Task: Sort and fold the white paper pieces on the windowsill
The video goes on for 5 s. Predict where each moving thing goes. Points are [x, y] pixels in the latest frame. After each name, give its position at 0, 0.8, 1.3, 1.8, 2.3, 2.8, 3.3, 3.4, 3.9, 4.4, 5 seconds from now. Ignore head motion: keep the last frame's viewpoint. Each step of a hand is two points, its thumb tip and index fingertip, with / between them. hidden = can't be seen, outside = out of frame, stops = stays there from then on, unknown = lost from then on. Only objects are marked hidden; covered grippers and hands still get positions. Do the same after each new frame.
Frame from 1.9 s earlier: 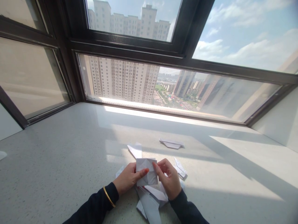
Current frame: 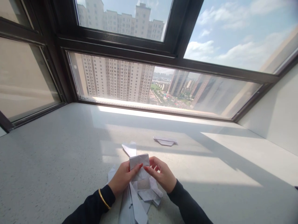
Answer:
square folded white paper: [139, 164] [169, 154] [169, 155] stops
white paper airplane: [130, 150] [130, 150] [130, 150] [130, 150] [130, 150] [130, 150] [130, 150] [131, 154] [131, 156] [134, 158] [136, 150]
white paper airplane: [136, 205] [136, 205] [136, 205] [136, 205] [134, 203] [146, 164] [146, 160] [149, 156] stops
left hand: [142, 165]/[144, 166] [139, 162]/[138, 174] [139, 161]/[138, 174] [127, 150]/[127, 161] [119, 148]/[119, 155] [121, 148]/[123, 155] [129, 155]/[133, 149] [126, 157]/[133, 149] [136, 166]/[133, 151] [136, 168]/[137, 157] [131, 159]/[135, 147]
right hand: [146, 166]/[146, 166] [172, 152]/[174, 156] [174, 153]/[177, 150] [132, 215]/[129, 183] outside/[123, 197] [154, 160]/[154, 169] [150, 161]/[151, 160] [154, 158]/[156, 156] [155, 157]/[158, 154] [155, 158]/[157, 154] [155, 158]/[156, 151]

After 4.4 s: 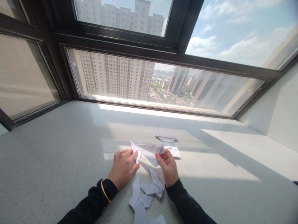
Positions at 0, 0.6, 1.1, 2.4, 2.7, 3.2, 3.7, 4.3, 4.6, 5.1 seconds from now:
white paper airplane: [136, 155] [138, 147] [145, 149] [146, 153] [143, 155] [125, 138] [131, 142] [132, 145] [133, 146] [135, 148]
white paper airplane: [150, 152] [150, 152] [145, 160] [152, 162] [149, 163] [131, 140] [137, 146] [138, 149] [139, 150] [140, 153]
white paper airplane: [141, 215] [141, 215] [141, 215] [141, 215] [141, 215] [140, 212] [142, 210] [142, 173] [143, 166] [152, 155]
left hand: [137, 165]/[139, 154] [133, 156]/[136, 145] [136, 153]/[142, 155] [144, 162]/[144, 150] [144, 161]/[145, 169] [129, 144]/[131, 152] [135, 149]/[134, 154] [144, 161]/[146, 163] [145, 165]/[146, 156] [136, 150]/[141, 158]
right hand: [156, 155]/[159, 151] [157, 155]/[158, 148] [154, 160]/[159, 143] [153, 159]/[158, 146] [154, 159]/[159, 145] [140, 206]/[130, 193] [144, 220]/[130, 189] [154, 162]/[148, 152] [158, 159]/[157, 150] [156, 160]/[161, 149]

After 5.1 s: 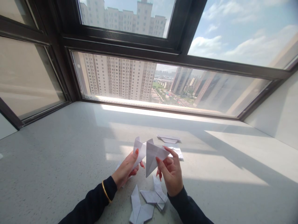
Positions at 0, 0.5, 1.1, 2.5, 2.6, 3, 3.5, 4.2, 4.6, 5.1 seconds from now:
white paper airplane: [154, 156] [149, 159] [151, 158] [148, 156] [148, 156] [152, 162] [167, 169] [181, 169] stops
rabbit-eared folded white paper: [155, 195] [155, 195] [155, 195] [155, 195] [155, 195] [155, 195] [155, 195] [155, 195] [155, 195] [149, 193]
left hand: [139, 150]/[144, 159] [145, 158]/[152, 163] [148, 163]/[149, 162] [145, 158]/[149, 166] [146, 159]/[149, 166] [151, 167]/[151, 177] [152, 173]/[151, 182] [149, 169]/[152, 174] [147, 165]/[151, 170] [133, 152]/[134, 145]
right hand: [159, 160]/[163, 149] [150, 164]/[156, 152] [149, 165]/[154, 156] [153, 161]/[156, 151] [152, 161]/[155, 151] [154, 163]/[156, 167] [168, 169]/[166, 170] [184, 168]/[190, 173] [181, 157]/[185, 154] [153, 204]/[148, 182]

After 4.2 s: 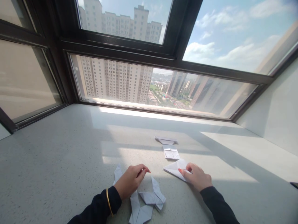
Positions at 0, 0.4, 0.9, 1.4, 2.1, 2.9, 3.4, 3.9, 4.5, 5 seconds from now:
rabbit-eared folded white paper: [153, 195] [153, 195] [148, 194] [145, 168] [144, 165] [143, 162] stops
rabbit-eared folded white paper: [118, 174] [118, 174] [118, 174] [122, 179] [123, 179] [132, 159] [137, 156] [137, 156] hidden hidden
left hand: [147, 171]/[150, 176] [146, 167]/[149, 171] [132, 154]/[133, 147] [128, 178]/[125, 169] [128, 173]/[129, 159] [138, 157]/[140, 162] [142, 161]/[141, 160] [145, 171]/[147, 163] [145, 172]/[147, 168] [145, 170]/[148, 164]
right hand: [181, 168]/[187, 173] [178, 158]/[182, 155] [152, 205]/[147, 184] [143, 172]/[145, 170] [145, 163]/[150, 148] [144, 164]/[153, 146] [145, 163]/[154, 146] [153, 160]/[152, 152] [151, 161]/[148, 154] [151, 162]/[148, 154]

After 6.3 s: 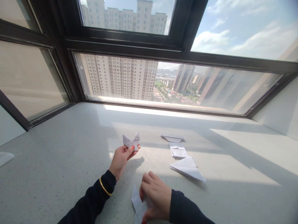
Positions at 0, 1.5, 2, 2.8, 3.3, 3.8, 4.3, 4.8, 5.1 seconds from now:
rabbit-eared folded white paper: [139, 204] [148, 165] [149, 163] [144, 164] [145, 164] [149, 160] [149, 159] [160, 184] [199, 201]
left hand: [135, 147]/[137, 146] [151, 174]/[154, 176] [151, 173]/[153, 172] [147, 160]/[148, 154] [147, 160]/[148, 157] [149, 160]/[150, 158] [149, 162]/[148, 168] [138, 148]/[143, 154] [139, 150]/[143, 152]
right hand: outside/[143, 199] [150, 168]/[152, 167] [150, 164]/[151, 156] [147, 167]/[145, 168] [147, 165]/[147, 170] [149, 161]/[152, 164] [149, 161]/[153, 164] [161, 185]/[166, 188] [198, 204]/[201, 205]

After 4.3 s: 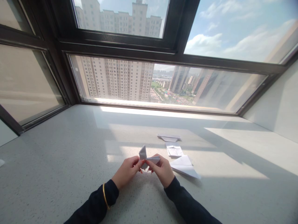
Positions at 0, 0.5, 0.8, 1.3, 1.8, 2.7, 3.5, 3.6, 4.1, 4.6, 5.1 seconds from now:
rabbit-eared folded white paper: [146, 159] [157, 183] [195, 198] [192, 191] [189, 190] [189, 190] [183, 188] [183, 188] [187, 189] [192, 192] [191, 192]
left hand: [146, 162]/[146, 169] [135, 149]/[140, 155] [137, 150]/[140, 152] [136, 151]/[140, 152] [136, 151]/[141, 152] [132, 149]/[137, 152] [139, 154]/[143, 160] stops
right hand: [146, 161]/[150, 165] [158, 185]/[163, 188] [194, 202]/[198, 203] [194, 191]/[196, 187] [196, 182]/[205, 181] [111, 205]/[117, 197] [177, 197]/[178, 180] [177, 195]/[179, 177] [187, 195]/[189, 187] [195, 199]/[194, 190] [187, 198]/[190, 185]

